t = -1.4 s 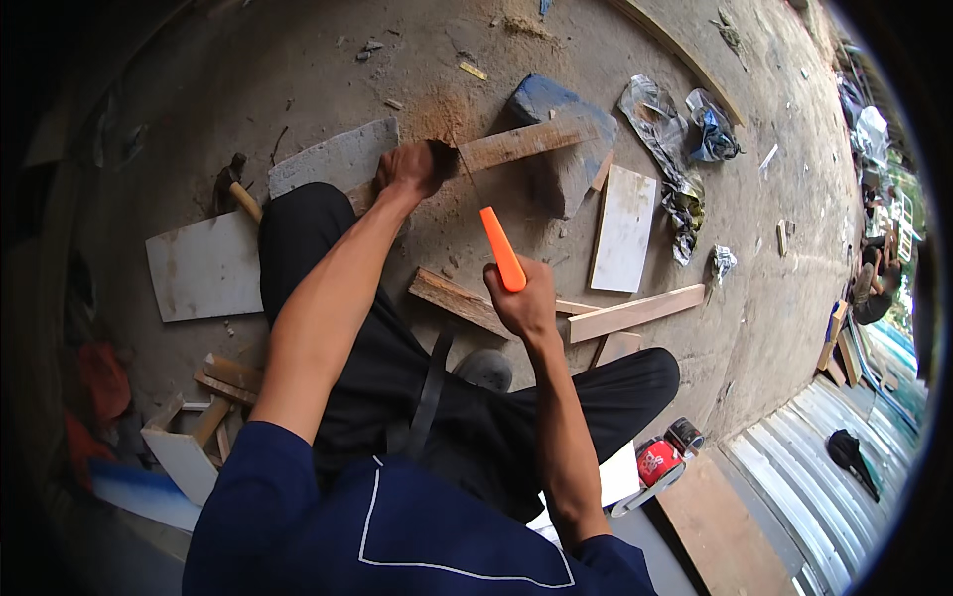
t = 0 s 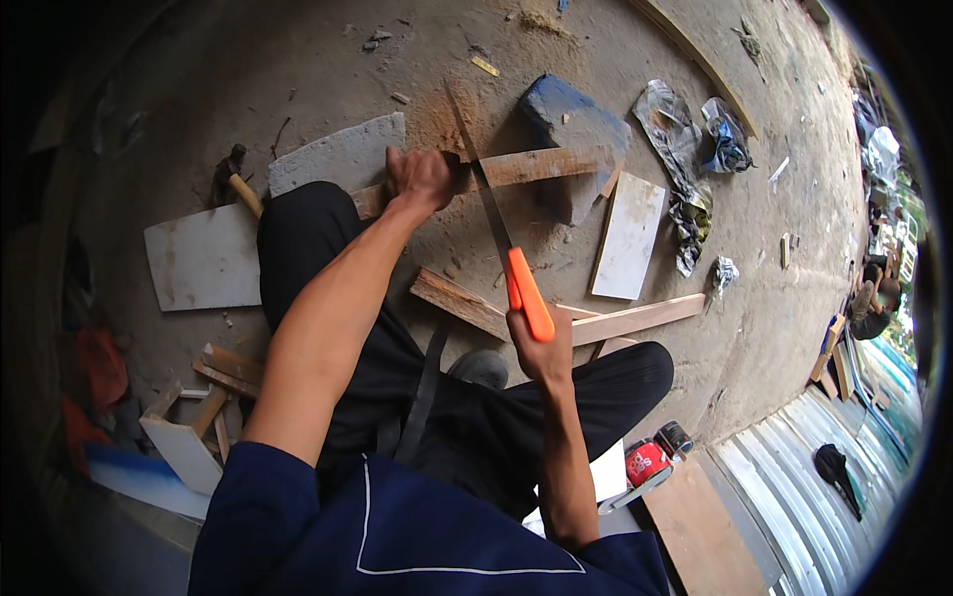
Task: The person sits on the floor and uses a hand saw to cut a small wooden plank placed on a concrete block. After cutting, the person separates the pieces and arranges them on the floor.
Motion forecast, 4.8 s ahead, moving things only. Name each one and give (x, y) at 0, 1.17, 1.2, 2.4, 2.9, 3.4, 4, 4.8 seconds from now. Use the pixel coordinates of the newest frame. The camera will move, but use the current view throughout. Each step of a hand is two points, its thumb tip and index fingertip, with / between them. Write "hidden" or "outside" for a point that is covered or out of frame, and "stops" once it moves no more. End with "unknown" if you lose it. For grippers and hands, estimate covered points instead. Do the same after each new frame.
hand saw with orange handle: (508, 247) (513, 256) (517, 275) (523, 269) (514, 252) (509, 212) (506, 223) (502, 206)
left hand: (439, 169)/(432, 177) (440, 158)/(435, 174) (441, 159)/(435, 173) (457, 157)/(438, 171) (460, 161)/(441, 172) (451, 158)/(444, 170) (452, 163)/(449, 176) (447, 157)/(447, 174)
right hand: (507, 305)/(514, 312) (518, 330)/(524, 333) (519, 334)/(525, 337) (534, 334)/(542, 341) (515, 311)/(526, 319) (513, 280)/(521, 293) (513, 289)/(522, 301) (506, 286)/(515, 294)

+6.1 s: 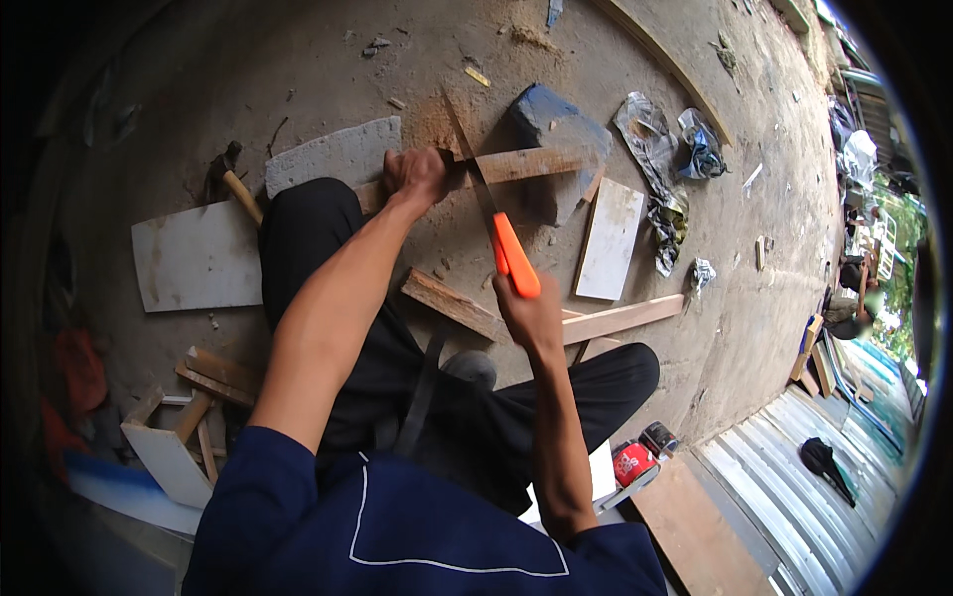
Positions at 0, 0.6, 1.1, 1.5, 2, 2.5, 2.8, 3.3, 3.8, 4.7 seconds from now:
hand saw with orange handle: (494, 215) (505, 267) (499, 226) (501, 248) (495, 221) (492, 211) (502, 262) (515, 277) (511, 287) (503, 264)
right hand: (503, 281)/(512, 291) (507, 324)/(515, 333) (502, 289)/(510, 299) (508, 309)/(516, 318) (499, 289)/(507, 298) (496, 272)/(504, 284) (506, 322)/(511, 327) (518, 336)/(522, 343) (510, 336)/(517, 346) (501, 318)/(507, 325)

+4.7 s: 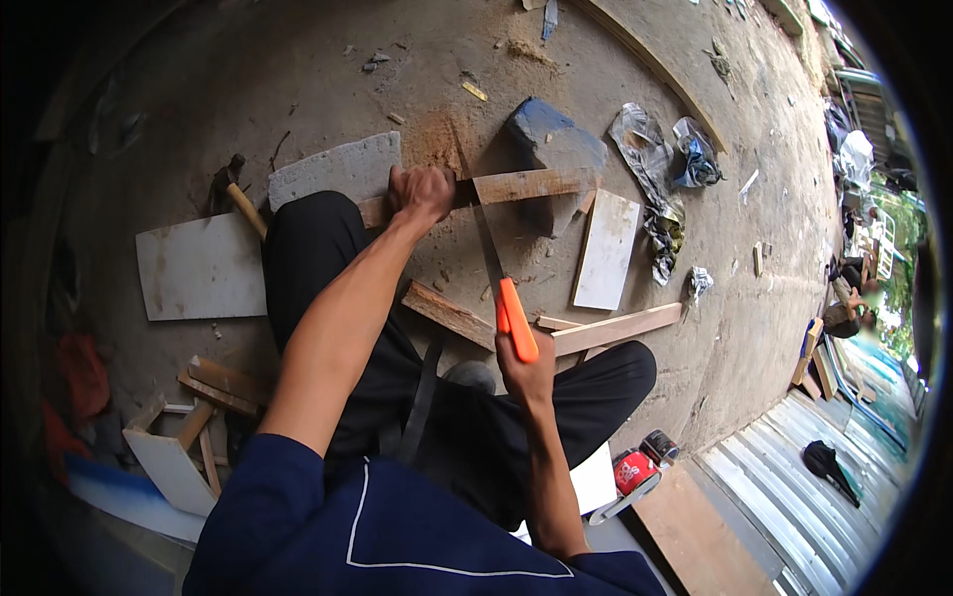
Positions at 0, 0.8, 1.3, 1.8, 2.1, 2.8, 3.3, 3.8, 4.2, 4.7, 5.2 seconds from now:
hand saw with orange handle: (499, 276) (491, 251) (518, 292) (512, 291) (491, 228) (495, 229) (494, 232) (497, 217) (489, 217) (495, 228) (493, 238)
right hand: (497, 329)/(504, 336) (495, 319)/(501, 326) (524, 353)/(531, 361) (514, 342)/(522, 350) (496, 286)/(507, 296) (497, 287)/(505, 301) (497, 296)/(506, 306) (498, 286)/(507, 298) (490, 276)/(499, 288) (499, 294)/(507, 306) (490, 302)/(498, 310)

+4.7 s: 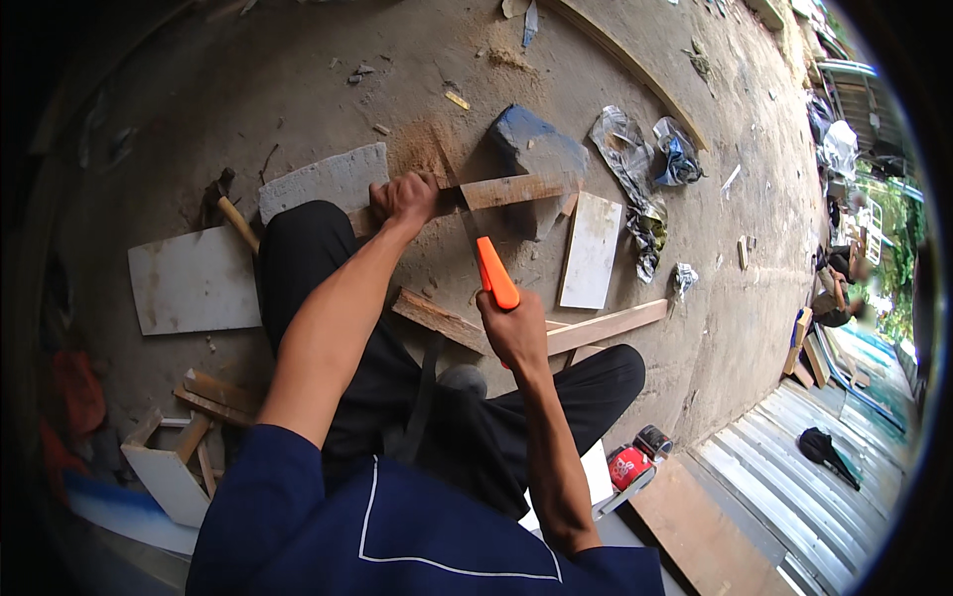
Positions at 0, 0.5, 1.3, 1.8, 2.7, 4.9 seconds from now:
hand saw with orange handle: (479, 238) (478, 248) (492, 316) (487, 312) (483, 249) (489, 308)
rough brown wooden plank: (462, 197) (465, 207) (459, 211) (460, 208) (461, 202) (463, 217)
right hand: (486, 301)/(494, 312) (478, 309)/(486, 316) (491, 367)/(497, 370) (483, 370)/(490, 375) (480, 314)/(490, 321) (485, 371)/(494, 378)

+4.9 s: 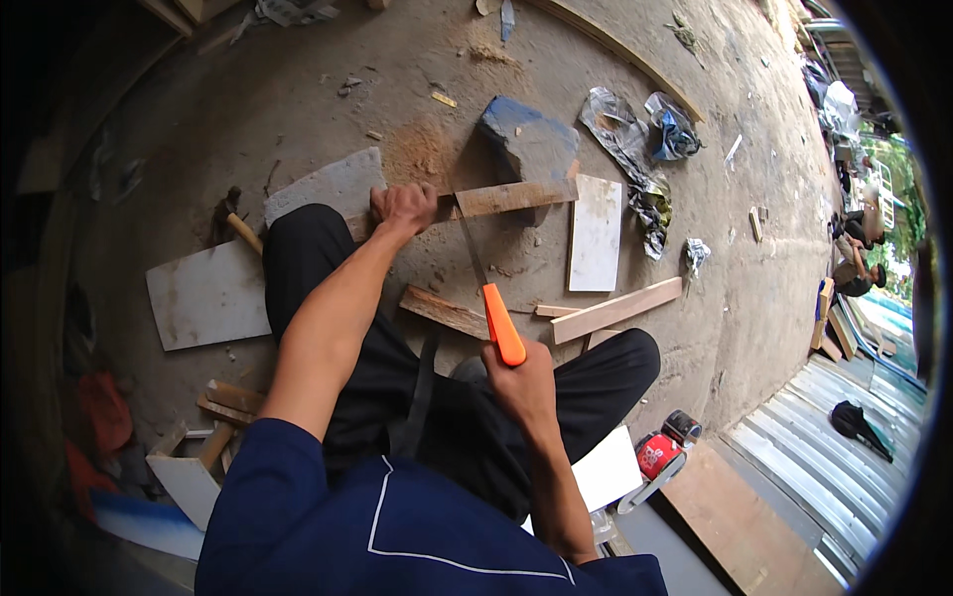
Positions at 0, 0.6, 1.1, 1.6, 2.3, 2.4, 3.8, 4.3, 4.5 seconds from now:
hand saw with orange handle: (485, 282) (483, 272) (478, 228) (479, 252) (481, 249) (476, 239) (476, 227) (478, 224) (487, 275)
rough brown wooden plank: (462, 203) (464, 204) (449, 175) (458, 192) stops
left hand: (426, 183)/(413, 204) (430, 186)/(416, 207) (415, 167)/(404, 188) (426, 179)/(413, 200) stops
right hand: (486, 345)/(497, 353) (480, 336)/(493, 342) (483, 289)/(489, 292) (479, 313)/(489, 318) (484, 310)/(494, 316) (479, 295)/(490, 302) (474, 289)/(480, 291) (480, 279)/(490, 287) (488, 338)/(496, 339)

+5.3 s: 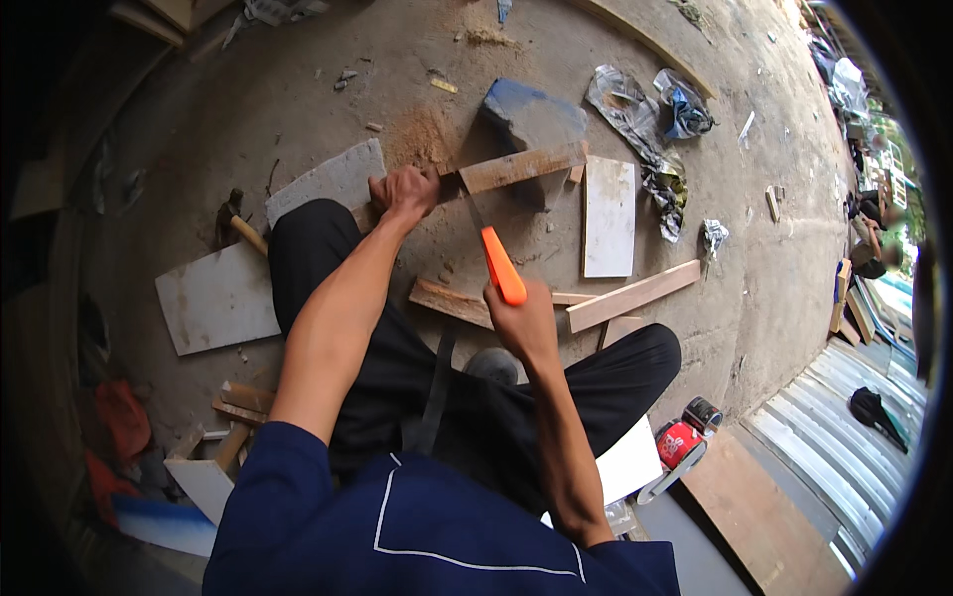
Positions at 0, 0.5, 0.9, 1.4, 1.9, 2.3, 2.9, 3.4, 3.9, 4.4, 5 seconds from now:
hand saw with orange handle: (485, 228) (495, 268) (487, 243) (507, 278) (510, 272) (508, 270) (491, 221) (486, 242) (478, 214) (477, 211) (478, 227)
right hand: (488, 295)/(499, 301) (500, 328)/(513, 336) (496, 307)/(509, 316) (517, 334)/(528, 341) (521, 326)/(532, 334) (522, 332)/(533, 343) (502, 284)/(513, 298) (493, 305)/(504, 312) (477, 275)/(488, 281) (476, 270)/(486, 277) (475, 289)/(486, 293)

